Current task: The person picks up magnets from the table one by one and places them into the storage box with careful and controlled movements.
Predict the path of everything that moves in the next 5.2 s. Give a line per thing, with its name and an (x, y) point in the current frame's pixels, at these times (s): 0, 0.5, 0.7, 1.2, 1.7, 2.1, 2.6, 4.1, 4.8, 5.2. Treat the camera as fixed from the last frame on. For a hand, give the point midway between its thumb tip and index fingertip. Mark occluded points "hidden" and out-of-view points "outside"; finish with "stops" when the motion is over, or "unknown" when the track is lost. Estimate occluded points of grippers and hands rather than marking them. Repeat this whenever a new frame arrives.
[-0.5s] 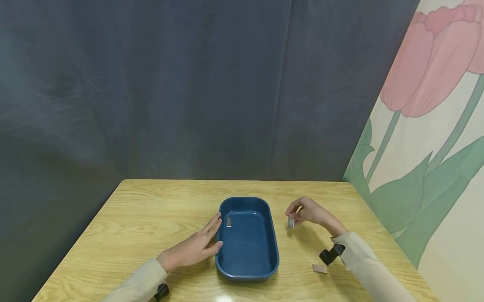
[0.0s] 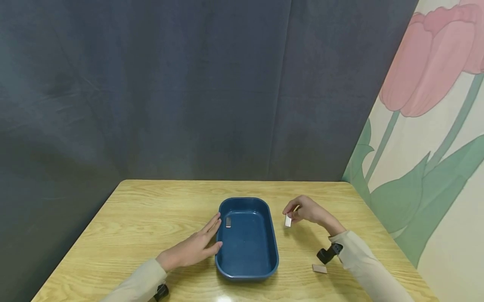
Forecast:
flat rectangular silver magnet: (288, 221) (287, 219) (285, 218) (280, 217) (276, 216) (273, 216) (269, 216) (259, 218) (257, 219) (257, 221)
right hand: (293, 216) (291, 214) (289, 213) (285, 211) (281, 211) (278, 210) (274, 210) (265, 213) stops

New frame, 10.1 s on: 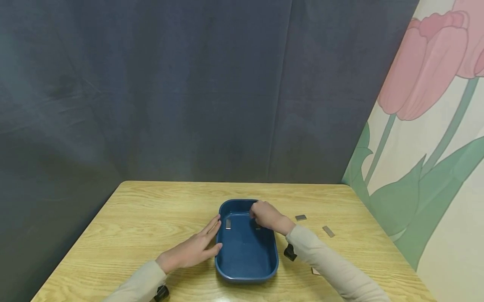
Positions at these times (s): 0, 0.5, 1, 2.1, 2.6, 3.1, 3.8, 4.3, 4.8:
right hand: (262, 219) (261, 218) (263, 217) (267, 220) (274, 220) (282, 224) (288, 232) (296, 244) (304, 253)

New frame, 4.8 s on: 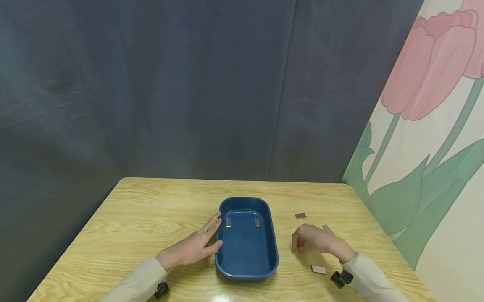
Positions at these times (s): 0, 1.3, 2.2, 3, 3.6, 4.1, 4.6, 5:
flat rectangular silver magnet: (319, 269) (319, 269) (319, 269) (318, 270) (315, 267) (309, 263) (304, 258) (300, 254)
right hand: (304, 252) (319, 269) (317, 269) (316, 268) (312, 264) (307, 261) (304, 253) (303, 249)

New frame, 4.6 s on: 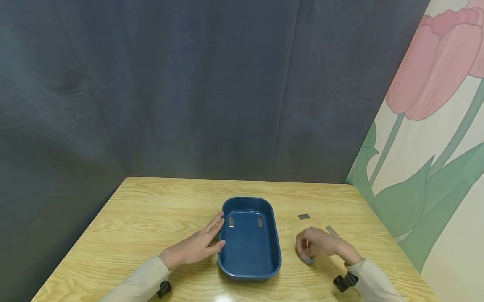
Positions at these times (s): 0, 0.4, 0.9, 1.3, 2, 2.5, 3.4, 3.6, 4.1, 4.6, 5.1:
flat rectangular silver magnet: (306, 258) (302, 254) (299, 249) (296, 246) (287, 240) (280, 234) (266, 234) (263, 234) (254, 241) (248, 247) (240, 254)
right hand: (307, 254) (305, 250) (302, 245) (302, 242) (292, 236) (284, 230) (270, 230) (267, 230) (259, 236) (255, 241) (246, 249)

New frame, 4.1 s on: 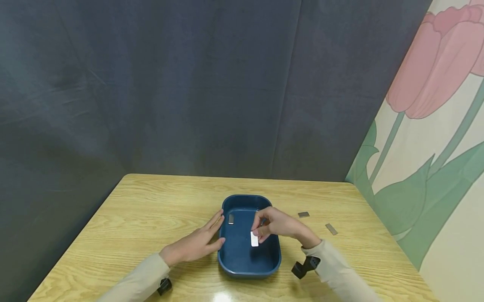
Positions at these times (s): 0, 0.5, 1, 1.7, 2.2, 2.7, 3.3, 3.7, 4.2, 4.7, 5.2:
flat rectangular silver magnet: (254, 239) (248, 245) (240, 252) (231, 258) (230, 260) stops
right hand: (259, 234) (255, 239) (246, 247) (238, 253) (237, 255) (237, 254) (237, 255) (237, 255) (239, 254) (240, 252) (243, 248)

